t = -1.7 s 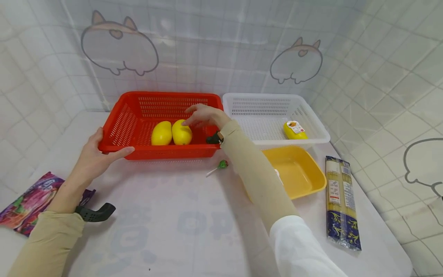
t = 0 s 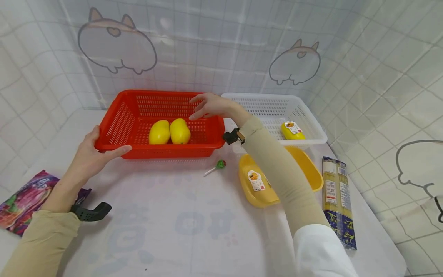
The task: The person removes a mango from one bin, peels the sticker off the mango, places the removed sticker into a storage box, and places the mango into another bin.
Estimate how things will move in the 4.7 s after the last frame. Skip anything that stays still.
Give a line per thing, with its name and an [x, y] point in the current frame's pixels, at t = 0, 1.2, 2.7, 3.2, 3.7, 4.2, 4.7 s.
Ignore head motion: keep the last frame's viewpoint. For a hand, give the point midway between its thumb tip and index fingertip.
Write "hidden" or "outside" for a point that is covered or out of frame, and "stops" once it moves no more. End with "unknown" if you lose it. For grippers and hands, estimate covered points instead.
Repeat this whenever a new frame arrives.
right hand: [182, 110] [201, 120] [238, 115] [244, 115] [253, 114] [267, 112] [277, 116]

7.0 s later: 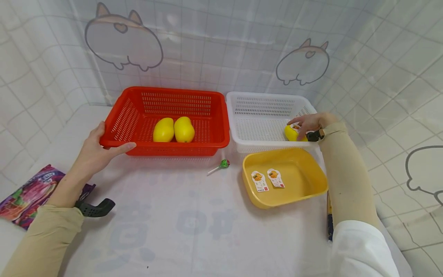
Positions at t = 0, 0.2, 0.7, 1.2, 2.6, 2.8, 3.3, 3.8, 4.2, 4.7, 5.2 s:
yellow mango: [295, 133] [295, 133] [295, 133] [296, 130] [300, 125] [302, 125] [302, 126] [296, 128] [294, 129] [288, 133] [280, 137]
white mango label sticker: [296, 128] [296, 128] [295, 127] [295, 122] [299, 117] [301, 117] [301, 118] [295, 121] [293, 122] [287, 124] [280, 129]
right hand: [287, 133] [286, 133] [285, 131] [284, 125] [288, 120] [290, 120] [290, 120] [285, 121] [283, 121] [277, 123] [270, 129]

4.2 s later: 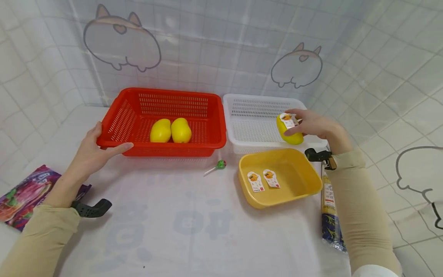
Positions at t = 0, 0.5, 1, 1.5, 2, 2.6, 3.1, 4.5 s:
yellow mango: [289, 129] [283, 132] [277, 135] [265, 143] [251, 151] [230, 168] [219, 183] [212, 197]
white mango label sticker: [289, 121] [282, 123] [276, 128] [265, 135] [251, 144] [229, 161] [218, 176] [211, 191]
left hand: [106, 131] [106, 131] [106, 130] [106, 130] [105, 131] [105, 131] [105, 131] [110, 122]
right hand: [279, 122] [273, 124] [266, 129] [254, 136] [241, 145] [218, 163] [205, 178] [201, 195]

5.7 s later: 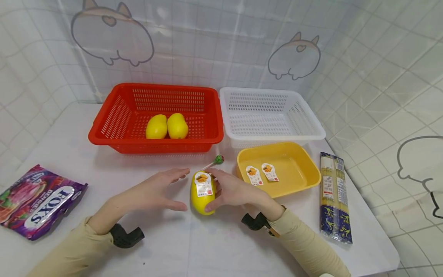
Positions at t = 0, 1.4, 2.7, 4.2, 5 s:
left hand: [181, 190] [193, 192] stops
right hand: [197, 191] [201, 178] stops

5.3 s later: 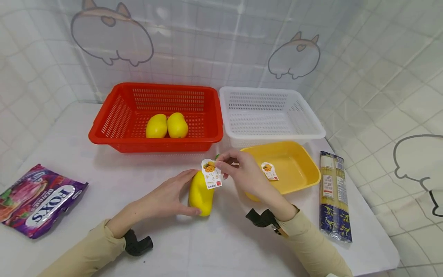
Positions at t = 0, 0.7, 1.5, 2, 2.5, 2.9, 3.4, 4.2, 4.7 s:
white mango label sticker: [211, 174] [215, 171] [225, 162] [230, 162] [238, 163] [244, 159] [251, 158] [263, 155] [271, 159]
right hand: [208, 166] [213, 162] [224, 155] [227, 155] [235, 155] [243, 153] [251, 151] [262, 151] [270, 158]

